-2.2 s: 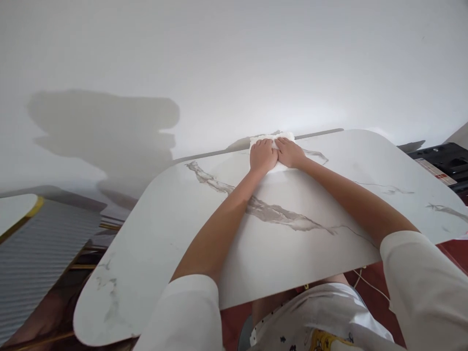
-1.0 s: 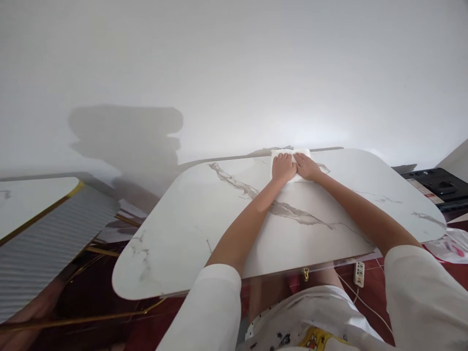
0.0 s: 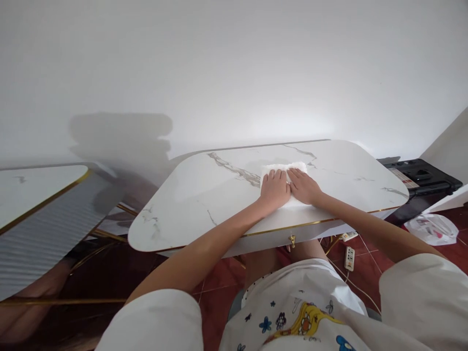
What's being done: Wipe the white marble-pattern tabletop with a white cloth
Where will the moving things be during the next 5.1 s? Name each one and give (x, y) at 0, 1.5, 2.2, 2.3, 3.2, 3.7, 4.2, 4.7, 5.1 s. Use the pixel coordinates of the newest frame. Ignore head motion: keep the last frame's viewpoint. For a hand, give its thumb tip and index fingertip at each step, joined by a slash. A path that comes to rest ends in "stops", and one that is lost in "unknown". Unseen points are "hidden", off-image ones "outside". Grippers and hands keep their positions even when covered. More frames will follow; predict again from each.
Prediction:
white cloth: (285, 183) (289, 160) (285, 148) (286, 149) (299, 155) (301, 170) (303, 192) (313, 195) (312, 180)
left hand: (286, 183)/(287, 175) (287, 157)/(290, 155) (285, 144)/(287, 144) (286, 144)/(288, 144) (298, 153)/(299, 152) (301, 168)/(301, 165) (304, 190)/(304, 183) (316, 193)/(315, 185) (315, 177)/(315, 175)
right hand: (290, 182)/(287, 172) (292, 158)/(289, 151) (288, 145)/(285, 141) (289, 145)/(287, 141) (302, 154)/(300, 148) (305, 168)/(301, 160) (308, 189)/(304, 177) (319, 193)/(314, 180) (318, 177)/(313, 167)

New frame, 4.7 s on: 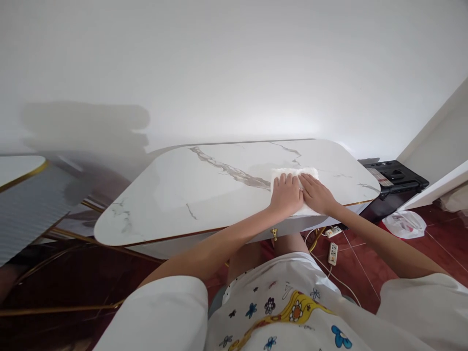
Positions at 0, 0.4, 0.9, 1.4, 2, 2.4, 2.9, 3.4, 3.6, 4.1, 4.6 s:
white cloth: (295, 191) (296, 177) (291, 157) (288, 147) (292, 146) (295, 148) (299, 160) (305, 174) (306, 182) (314, 188) (309, 170)
left hand: (298, 188)/(298, 181) (298, 173)/(298, 172) (291, 153)/(293, 154) (288, 144)/(289, 144) (293, 141)/(293, 141) (296, 144)/(297, 144) (301, 157)/(301, 156) (307, 173)/(306, 170) (308, 180)/(308, 175) (319, 188)/(317, 179) (311, 168)/(310, 167)
right hand: (301, 189)/(297, 177) (301, 174)/(298, 165) (295, 155)/(291, 148) (292, 146)/(289, 140) (295, 143)/(291, 138) (298, 145)/(294, 141) (304, 158)/(300, 151) (309, 173)/(306, 164) (310, 180)/(306, 170) (319, 187)/(313, 175) (313, 168)/(307, 160)

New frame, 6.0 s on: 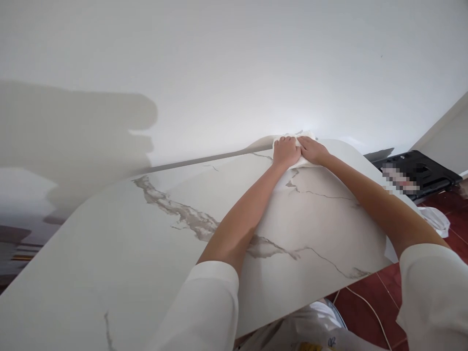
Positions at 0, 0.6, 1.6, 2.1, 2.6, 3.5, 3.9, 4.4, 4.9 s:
white cloth: (295, 150) (302, 149) (327, 192) (346, 223) (357, 213) (319, 160) (310, 148) (311, 148) (320, 152)
left hand: (295, 146)/(297, 144) (306, 146)/(305, 143) (334, 194)/(330, 185) (361, 228)/(352, 209) (371, 214)/(362, 198) (326, 158)/(325, 155) (314, 145)/(314, 144) (317, 142)/(314, 141) (329, 149)/(326, 146)
right hand: (298, 146)/(294, 140) (307, 146)/(302, 138) (333, 189)/(324, 174) (356, 220)/(341, 199) (364, 205)/(349, 188) (327, 157)/(320, 147) (316, 146)/(310, 138) (317, 143)/(311, 136) (329, 150)/(323, 141)

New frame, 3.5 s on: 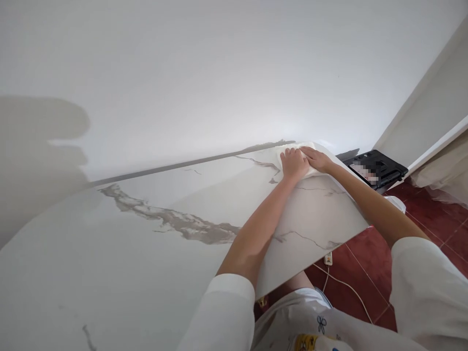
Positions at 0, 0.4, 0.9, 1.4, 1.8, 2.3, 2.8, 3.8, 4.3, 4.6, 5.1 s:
white cloth: (298, 160) (289, 151) (290, 150) (298, 154) (311, 166) (323, 186) (337, 204) (327, 175) (305, 155) (299, 148) (304, 147)
left hand: (302, 157)/(302, 155) (292, 147)/(292, 146) (294, 145)/(292, 144) (305, 150)/(302, 148) (316, 163)/(314, 159) (334, 185)/(327, 179) (349, 205)/(337, 192) (335, 172)/(329, 165) (312, 151)/(309, 148) (304, 145)/(302, 143) (308, 142)/(305, 141)
right hand: (304, 158)/(297, 149) (294, 148)/(288, 141) (295, 146)/(289, 140) (305, 151)/(300, 144) (316, 163)/(310, 154) (330, 182)/(321, 170) (343, 201)/(331, 186) (333, 170)/(323, 161) (312, 152)/(305, 144) (304, 145)/(298, 139) (308, 142)/(301, 137)

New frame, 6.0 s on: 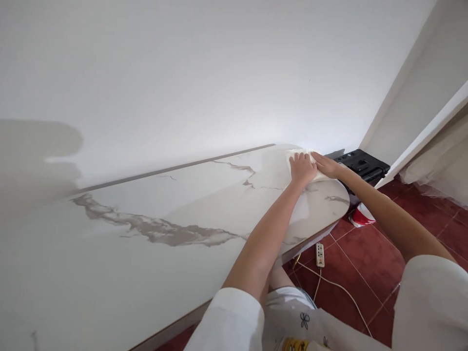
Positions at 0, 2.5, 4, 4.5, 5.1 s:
white cloth: (307, 165) (193, 239) outside (24, 236) (72, 210)
left hand: (312, 162)/(310, 160) (201, 240)/(191, 218) outside outside (33, 208)/(55, 193)
right hand: (313, 164)/(307, 156) (274, 143)/(258, 120) outside outside/(20, 205) (47, 205)/(54, 193)

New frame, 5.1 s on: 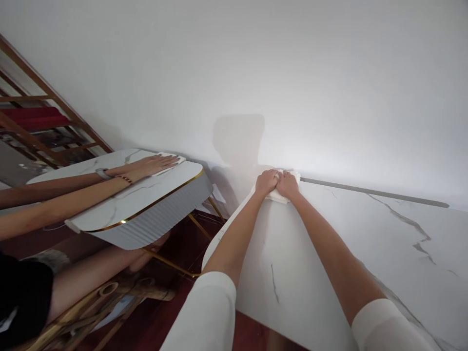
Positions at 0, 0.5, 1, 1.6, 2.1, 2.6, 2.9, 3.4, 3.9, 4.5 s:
white cloth: (279, 186) (284, 190) (278, 210) (250, 261) (258, 271) (278, 228) (286, 207) (293, 189) (304, 189) (305, 195)
left hand: (273, 179)/(278, 174) (278, 184)/(284, 175) (271, 204)/(281, 193) (245, 249)/(258, 233) (252, 257)/(266, 238) (272, 214)/(280, 204) (281, 196)/(288, 190) (289, 179)/(295, 177) (299, 180)/(305, 178) (300, 186)/(306, 181)
right hand: (277, 180)/(278, 173) (282, 185)/(285, 177) (275, 204)/(280, 193) (245, 255)/(257, 230) (255, 265)/(263, 237) (277, 219)/(282, 203) (285, 199)/(287, 187) (293, 181)/(294, 177) (304, 182)/(303, 178) (305, 188)/(307, 180)

